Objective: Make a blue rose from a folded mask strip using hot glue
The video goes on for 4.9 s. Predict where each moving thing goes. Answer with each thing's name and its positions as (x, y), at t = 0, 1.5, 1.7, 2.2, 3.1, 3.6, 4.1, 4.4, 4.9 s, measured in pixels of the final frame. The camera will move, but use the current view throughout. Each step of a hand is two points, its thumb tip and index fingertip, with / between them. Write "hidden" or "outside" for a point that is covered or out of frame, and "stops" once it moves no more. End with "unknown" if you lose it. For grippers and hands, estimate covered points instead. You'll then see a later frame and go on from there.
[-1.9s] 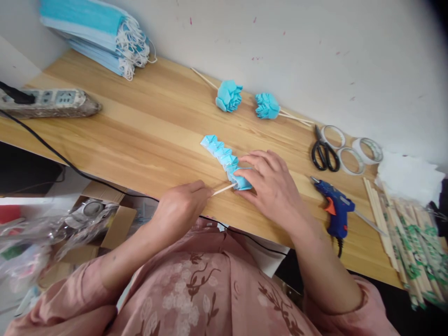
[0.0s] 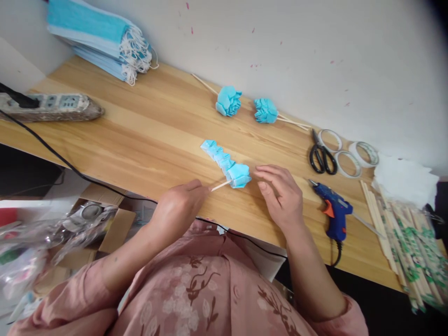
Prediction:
blue mask-strip rose on a wooden stick: (237, 174) (232, 172) (232, 172) (232, 169) (229, 165) stops
left hand: (204, 192)/(209, 195) (201, 194)/(210, 190) (201, 193)/(210, 189) (201, 194)/(208, 189) (200, 190)/(207, 185) (202, 187)/(209, 182) (202, 190)/(208, 185) (198, 187)/(206, 184) (204, 184)/(209, 181)
right hand: (260, 183)/(252, 176) (235, 180)/(231, 168) (234, 180)/(231, 168) (234, 179)/(228, 165) (234, 169)/(229, 161) (234, 168)/(229, 162) (235, 171)/(228, 157) stops

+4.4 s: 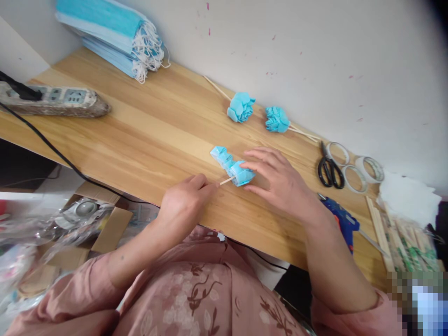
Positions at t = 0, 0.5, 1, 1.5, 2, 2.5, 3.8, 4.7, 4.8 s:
blue mask-strip rose on a wooden stick: (239, 173) (239, 173) (244, 183) (242, 180) stops
left hand: (206, 196)/(213, 191) (213, 192)/(216, 189) (214, 206)/(219, 204) (213, 203)/(216, 204) (213, 199)/(218, 200) (212, 196)/(215, 200) (216, 199)/(219, 195) (214, 191)/(215, 193) (212, 190)/(212, 196)
right hand: (244, 183)/(238, 168) (244, 180)/(237, 168) (246, 190)/(240, 180) (247, 193)/(241, 170) (244, 194)/(235, 172) (242, 190)/(231, 171) (241, 189)/(230, 163) (240, 189)/(234, 176) (240, 188)/(234, 176)

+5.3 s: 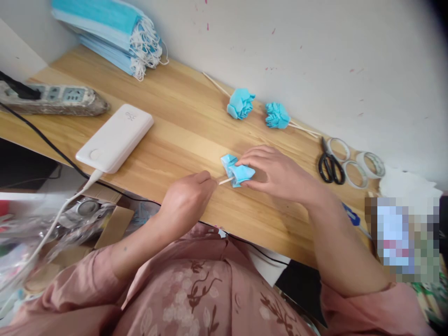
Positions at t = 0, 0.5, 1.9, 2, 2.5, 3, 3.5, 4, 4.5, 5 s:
blue mask-strip rose on a wooden stick: (239, 173) (238, 171) (237, 167) (237, 167) (236, 166) (235, 163) (233, 160) (230, 155) (226, 144) (235, 110)
left hand: (211, 186)/(212, 192) (210, 183)/(210, 191) (211, 177)/(212, 185) (213, 176)/(213, 184) (210, 177)/(214, 180) (209, 175)/(213, 180) (209, 169)/(214, 174) (207, 167)/(214, 172) (203, 159)/(209, 160) (210, 146)/(215, 142)
right hand: (240, 182)/(234, 172) (241, 180)/(231, 158) (237, 173)/(229, 165) (237, 177)/(229, 163) (235, 175)/(227, 165) (236, 169)/(228, 156) (234, 164)/(229, 156) (231, 151)/(223, 135) (281, 156)/(269, 137) (270, 191)/(257, 173)

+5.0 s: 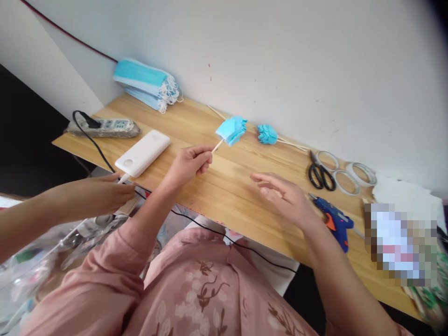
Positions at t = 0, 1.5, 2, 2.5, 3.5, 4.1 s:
blue mask-strip rose on a wooden stick: (230, 131) (219, 120) (221, 125) (219, 115) (212, 91) (220, 97)
left hand: (213, 155)/(217, 153) (230, 120)/(230, 125) (247, 134)/(242, 135) unknown
right hand: (260, 188)/(251, 177) (241, 206)/(232, 200) (241, 206)/(232, 200) (240, 206)/(232, 200) (249, 161)/(251, 174) (256, 159)/(252, 169)

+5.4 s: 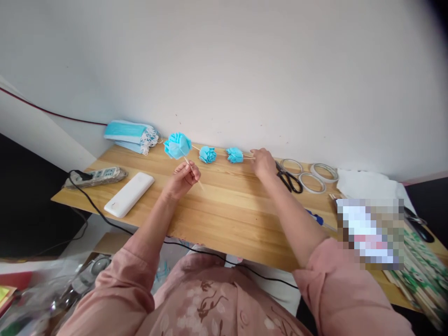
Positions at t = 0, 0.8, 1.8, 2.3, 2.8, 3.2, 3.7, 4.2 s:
blue mask-strip rose on a wooden stick: (178, 147) (172, 141) (185, 147) (204, 162) (203, 164) (197, 146) (214, 152) (217, 156)
blue hot glue gun: (316, 217) (316, 217) (316, 217) (316, 217) (316, 217) (316, 217) (305, 219) hidden
left hand: (193, 164)/(191, 166) (187, 160)/(188, 161) (194, 164)/(196, 165) (208, 176)/(207, 179) (208, 177)/(207, 180) (201, 168)/(201, 167) (210, 173)/(210, 169) (211, 177)/(212, 172)
right hand: (255, 159)/(250, 153) (251, 155)/(248, 152) (212, 160)/(207, 149) (196, 188)/(212, 139) (199, 179)/(214, 137) (278, 228)/(275, 222) (306, 232)/(310, 230) unknown

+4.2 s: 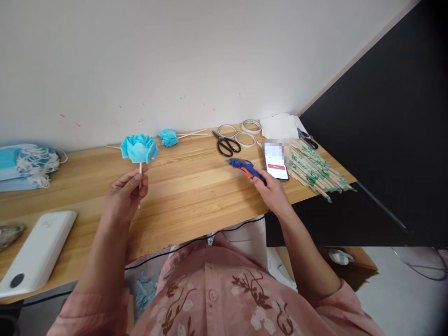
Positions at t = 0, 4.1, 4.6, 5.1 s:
smartphone: (276, 161) (274, 126) stops

